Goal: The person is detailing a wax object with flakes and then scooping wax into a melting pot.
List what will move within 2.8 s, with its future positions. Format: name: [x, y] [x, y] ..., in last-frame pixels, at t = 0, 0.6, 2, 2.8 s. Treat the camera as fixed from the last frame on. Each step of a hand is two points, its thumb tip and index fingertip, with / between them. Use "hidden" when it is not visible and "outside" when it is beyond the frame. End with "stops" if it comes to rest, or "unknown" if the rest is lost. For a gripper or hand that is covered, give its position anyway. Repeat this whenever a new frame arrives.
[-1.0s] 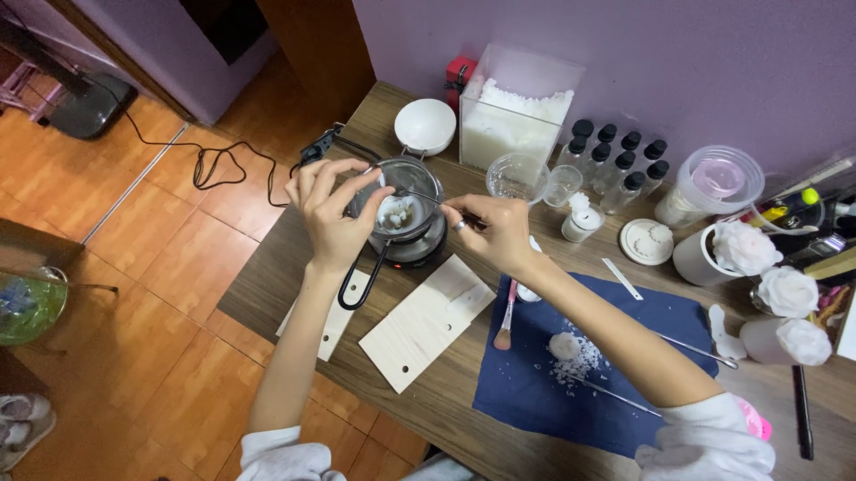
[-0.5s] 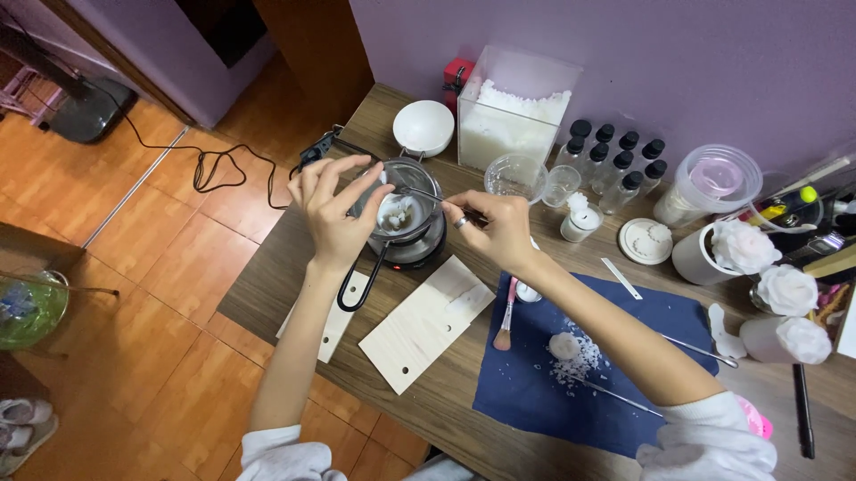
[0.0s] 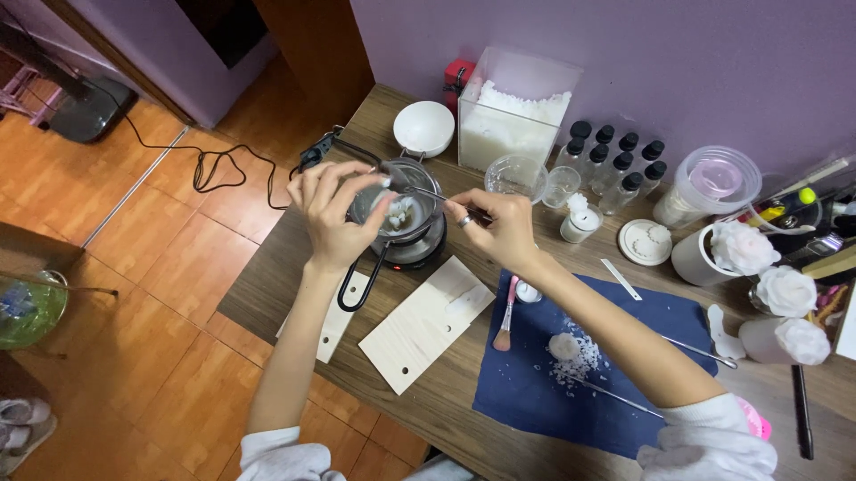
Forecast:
small white wax petal: [385, 182] [386, 182] [382, 198] [353, 190]
left hand: [393, 192]/[382, 179] [385, 193]/[386, 177] [387, 202]/[385, 178] [351, 199]/[358, 188]

